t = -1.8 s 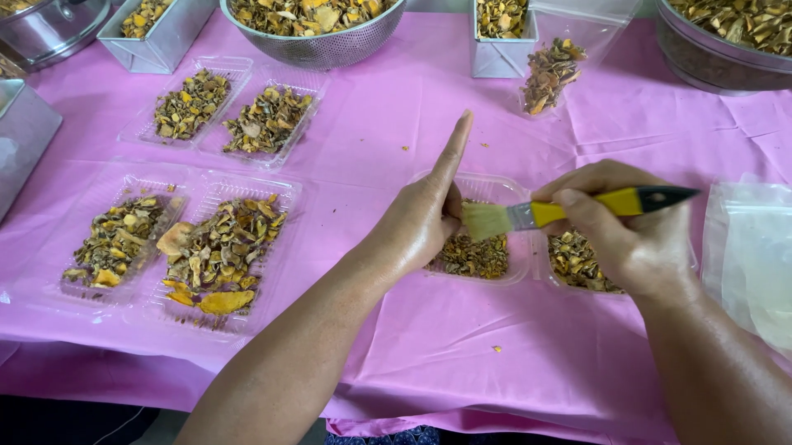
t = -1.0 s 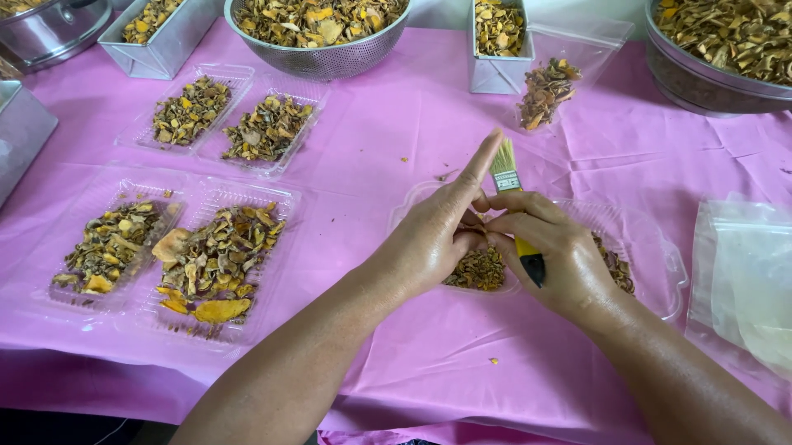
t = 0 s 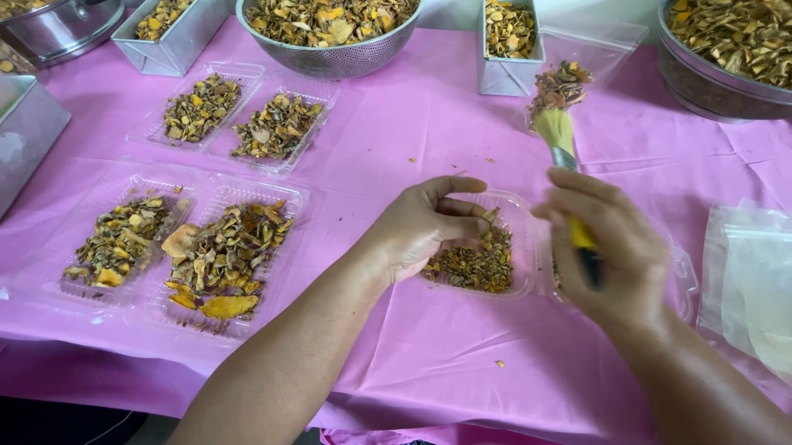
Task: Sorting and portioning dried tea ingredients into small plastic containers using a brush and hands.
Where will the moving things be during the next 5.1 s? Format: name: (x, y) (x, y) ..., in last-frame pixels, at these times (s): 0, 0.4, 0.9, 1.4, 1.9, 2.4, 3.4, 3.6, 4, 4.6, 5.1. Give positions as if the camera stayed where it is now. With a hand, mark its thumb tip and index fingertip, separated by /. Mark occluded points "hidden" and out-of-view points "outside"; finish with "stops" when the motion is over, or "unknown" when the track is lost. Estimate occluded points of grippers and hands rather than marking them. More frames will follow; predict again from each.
yellow-handled paintbrush: (570, 198) (605, 223) (607, 210) (570, 236) (602, 226) (578, 237) (696, 171) (708, 170) (693, 173) (650, 188) (609, 192)
small dried turmeric piece: (491, 216) (473, 194) (469, 184) (470, 192) (471, 192) (472, 193) hidden hidden hidden hidden hidden
left hand: (482, 232)/(482, 189) (469, 207)/(460, 173) (465, 193)/(451, 164) (465, 193)/(449, 170) (468, 198)/(455, 174) (471, 199)/(456, 179) (585, 250)/(637, 264) (600, 248)/(639, 241) (478, 255)/(490, 247) (468, 250)/(457, 231) (472, 221)/(492, 181)
right hand: (560, 211)/(543, 207) (596, 215)/(584, 207) (602, 209)/(601, 193) (557, 227)/(553, 228) (595, 222)/(591, 206) (567, 226)/(560, 224) (698, 151)/(690, 155) (710, 151)/(702, 156) (688, 155)/(681, 159) (650, 169)/(642, 174) (611, 177)/(604, 183)

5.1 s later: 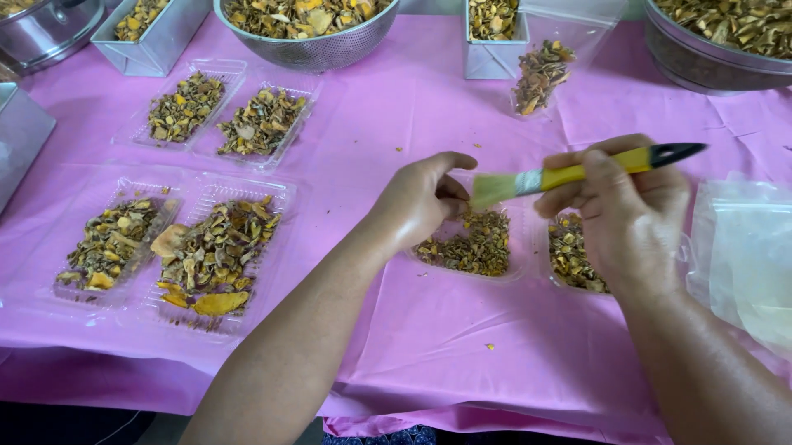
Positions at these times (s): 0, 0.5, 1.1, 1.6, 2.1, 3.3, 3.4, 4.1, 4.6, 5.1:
yellow-handled paintbrush: (587, 172) (569, 190) (595, 180) (565, 199) (595, 184) (604, 168) (624, 148) (591, 174) (708, 129) (683, 129)
small dried turmeric piece: hidden (469, 199) (468, 201) (469, 195) (475, 196) (491, 181) (484, 171) (469, 162) hidden hidden
left hand: (458, 208)/(476, 167) (465, 207)/(466, 164) (465, 203)/(455, 160) (466, 203)/(453, 163) (469, 204)/(458, 159) (481, 185)/(468, 91) (482, 174)/(436, 79) (470, 167)/(436, 123) (573, 224)/(582, 195) (508, 216)/(561, 215)
right hand: (587, 156)/(581, 163) (567, 167)/(562, 180) (594, 168)/(585, 165) (564, 180)/(563, 188) (596, 165)/(587, 177) (622, 146)/(613, 163) (638, 134)/(642, 145) (593, 158)/(584, 162) (723, 109)/(712, 114) (678, 119)/(678, 113)

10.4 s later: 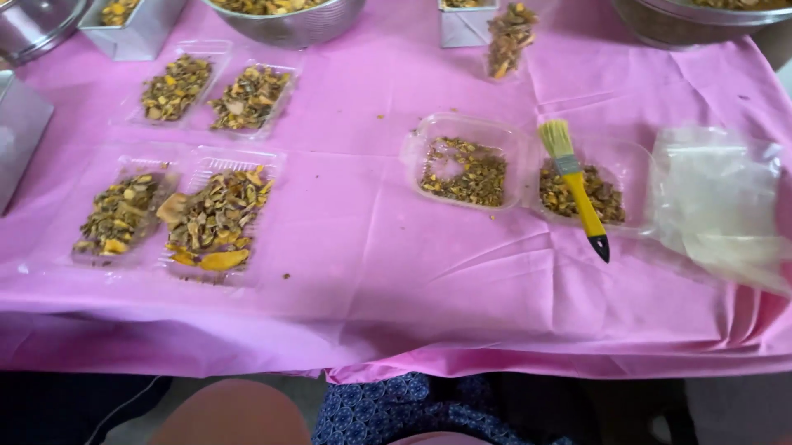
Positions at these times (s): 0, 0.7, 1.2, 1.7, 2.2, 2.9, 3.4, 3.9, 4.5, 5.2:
yellow-handled paintbrush: (575, 188) (575, 188) (575, 188) (523, 185) (560, 102) (513, 127) (511, 144) (524, 122) (510, 145) (512, 134)
clear hinged plastic container of dried tea bits: (527, 176) (527, 176) (478, 175) stops
small dried turmeric piece: hidden hidden hidden hidden hidden hidden (425, 164) (421, 160) (420, 153) (419, 141)

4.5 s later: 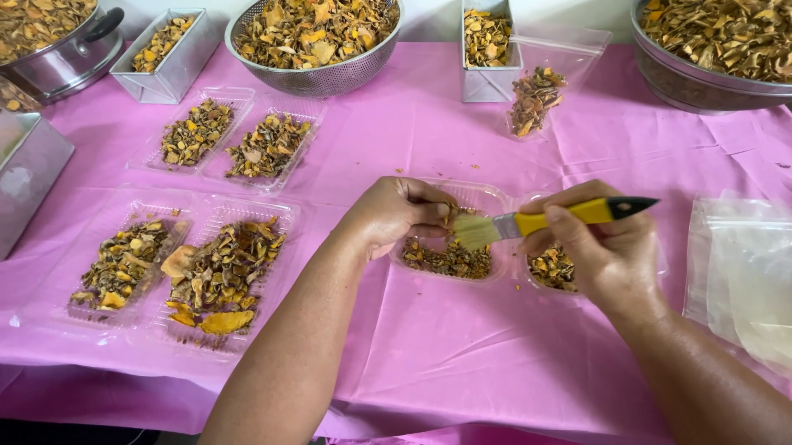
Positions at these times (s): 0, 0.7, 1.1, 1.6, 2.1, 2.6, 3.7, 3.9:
yellow-handled paintbrush: (554, 219) (550, 210) (571, 210) (585, 213) outside (764, 200) (535, 143) (555, 149)
left hand: (448, 212)/(455, 205) (451, 209)/(454, 195) (456, 205)/(459, 195) (456, 211)/(464, 203) (544, 230)/(549, 226) (520, 232)/(517, 235) (451, 221)/(470, 220) (440, 225)/(473, 197)
right hand: (548, 213)/(544, 213) (560, 200)/(553, 206) (570, 198)/(565, 202) (554, 202)/(557, 208) (680, 139)/(676, 146) (653, 150)/(651, 155) (585, 163)/(580, 170) (588, 173)/(585, 177)

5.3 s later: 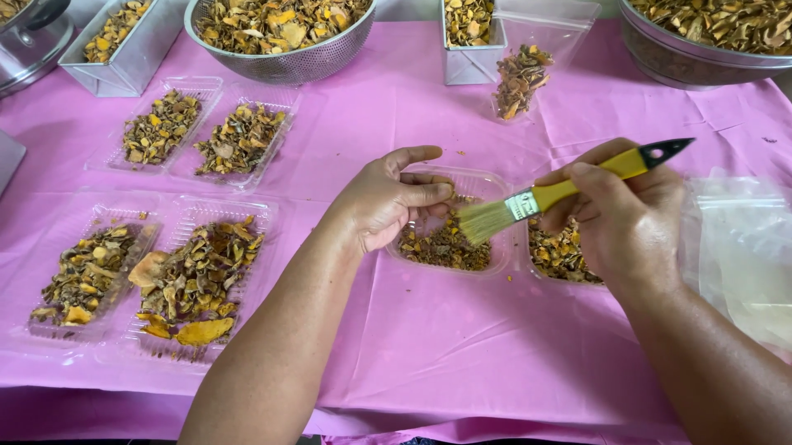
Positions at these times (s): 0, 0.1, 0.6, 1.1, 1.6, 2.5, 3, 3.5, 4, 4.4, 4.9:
yellow-handled paintbrush: (575, 187) (588, 174) (673, 127) (681, 124) (657, 130) (638, 138) (541, 193) (555, 188) (575, 179) (560, 192) (578, 186)
small dried turmeric piece: (452, 194) (453, 196) (470, 193) hidden hidden hidden hidden hidden hidden hidden hidden
small dried turmeric piece: hidden hidden hidden hidden hidden hidden hidden hidden hidden (455, 207) (462, 190)
left hand: (444, 192)/(440, 153) (447, 195)/(439, 154) (473, 193)/(468, 158) (574, 209)/(616, 196) (440, 264)/(470, 248) (432, 258)/(463, 276) (426, 239)/(449, 250) (462, 234)/(440, 227) (452, 222)/(464, 172) (456, 208)/(449, 170) (455, 194)/(439, 162)
right hand: (573, 167)/(572, 178) (588, 159)/(586, 166) (674, 111)/(673, 119) (682, 108)/(674, 113) (655, 117)/(650, 121) (635, 124)/(635, 130) (528, 186)/(525, 190) (543, 176)/(538, 184) (567, 163)/(560, 174) (554, 177)/(557, 185) (573, 171)/(566, 186)

